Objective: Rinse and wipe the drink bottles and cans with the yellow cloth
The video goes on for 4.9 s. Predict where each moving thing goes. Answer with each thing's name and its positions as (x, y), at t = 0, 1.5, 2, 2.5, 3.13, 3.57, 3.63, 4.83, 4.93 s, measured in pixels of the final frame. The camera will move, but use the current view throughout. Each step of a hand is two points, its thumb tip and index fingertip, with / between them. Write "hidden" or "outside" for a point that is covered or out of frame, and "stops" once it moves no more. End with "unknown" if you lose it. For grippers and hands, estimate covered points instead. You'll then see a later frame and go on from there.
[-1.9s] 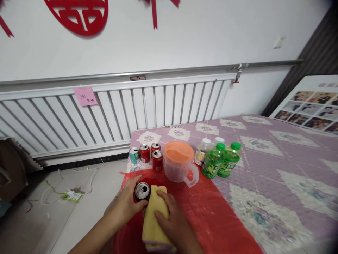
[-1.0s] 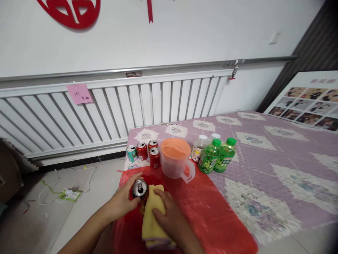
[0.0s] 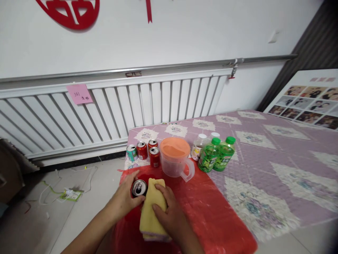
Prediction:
yellow cloth: (153, 211) (153, 213) (152, 211) (153, 208) (151, 213) (145, 218) stops
left hand: (140, 196)/(139, 171) (136, 198)/(140, 172) (139, 196)/(137, 171) (137, 196)/(137, 170) (135, 193)/(140, 167) (136, 194)/(140, 168) (135, 194)/(141, 168) (132, 195)/(143, 169) (132, 195)/(142, 168)
right hand: (157, 206)/(155, 186) (157, 209)/(154, 189) (156, 206)/(154, 187) (157, 202)/(157, 185) (154, 204)/(159, 188) (148, 211)/(156, 196) (148, 212)/(156, 197) (149, 208)/(156, 193) (149, 203)/(158, 189)

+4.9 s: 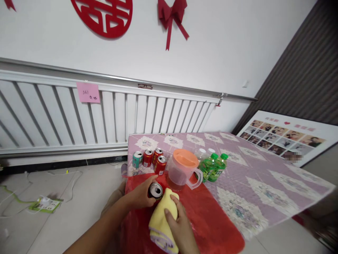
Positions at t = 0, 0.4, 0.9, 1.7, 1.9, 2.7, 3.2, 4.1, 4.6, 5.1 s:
yellow cloth: (163, 222) (160, 223) (162, 218) (159, 222) (161, 220) (161, 217) (161, 219) (183, 232) (200, 236) (191, 234)
left hand: (152, 201)/(159, 176) (151, 201)/(160, 174) (155, 198)/(154, 175) (152, 198)/(155, 174) (152, 198)/(154, 173) (154, 196)/(150, 174) (153, 195)/(150, 170) (150, 195)/(151, 173) stops
right hand: (167, 208)/(170, 196) (165, 215)/(167, 201) (166, 208)/(168, 194) (163, 214)/(165, 199) (166, 209)/(168, 194) (165, 206)/(166, 191) (164, 209)/(166, 193) (183, 220)/(180, 200) (198, 232)/(194, 205) (189, 226)/(192, 206)

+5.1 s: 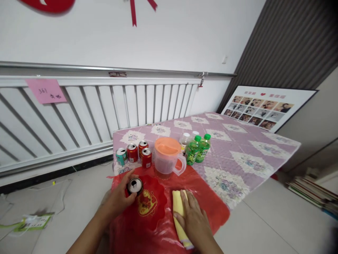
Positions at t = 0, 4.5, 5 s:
red can with black rim: (135, 188) (211, 161) (211, 161)
yellow cloth: (181, 217) (186, 208) (186, 208)
right hand: (178, 211)/(180, 191) (214, 170)/(226, 170) (177, 194)/(175, 193)

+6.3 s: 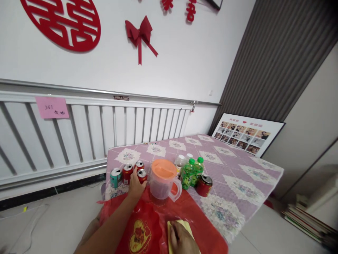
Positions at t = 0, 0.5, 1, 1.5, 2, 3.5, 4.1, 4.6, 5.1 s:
red can with yellow lettering: (142, 178) (140, 196) (127, 234) outside (140, 238) (134, 215) (136, 214) stops
clear pitcher with orange lid: (163, 179) (163, 179) (163, 179) (163, 179) (163, 179) (163, 179) (163, 179) (163, 179) (171, 185)
left hand: (144, 180)/(137, 166) (138, 200)/(133, 174) (121, 243)/(122, 199) outside/(127, 211) outside/(132, 216) (133, 224)/(133, 200) stops
right hand: (172, 225)/(169, 224) (171, 224)/(169, 222) (164, 230)/(165, 217) outside/(120, 243) outside/(149, 226) (180, 192)/(182, 187) (178, 180)/(174, 183) (177, 176)/(177, 186) (184, 168)/(191, 181)

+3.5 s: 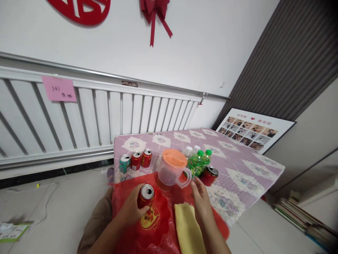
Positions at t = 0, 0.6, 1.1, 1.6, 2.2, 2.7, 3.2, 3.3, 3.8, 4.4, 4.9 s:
clear pitcher with orange lid: (172, 168) (172, 168) (173, 168) (183, 174) (183, 187) (179, 189) (177, 189) (177, 189) (175, 188) stops
right hand: (192, 181)/(192, 177) (190, 170)/(184, 173) (190, 166)/(190, 176) (202, 159)/(208, 171) (194, 164)/(202, 176) (184, 167)/(194, 176) (179, 167)/(191, 175) (178, 168)/(191, 175) (175, 167)/(186, 175) (174, 167)/(182, 174) (172, 167)/(182, 174)

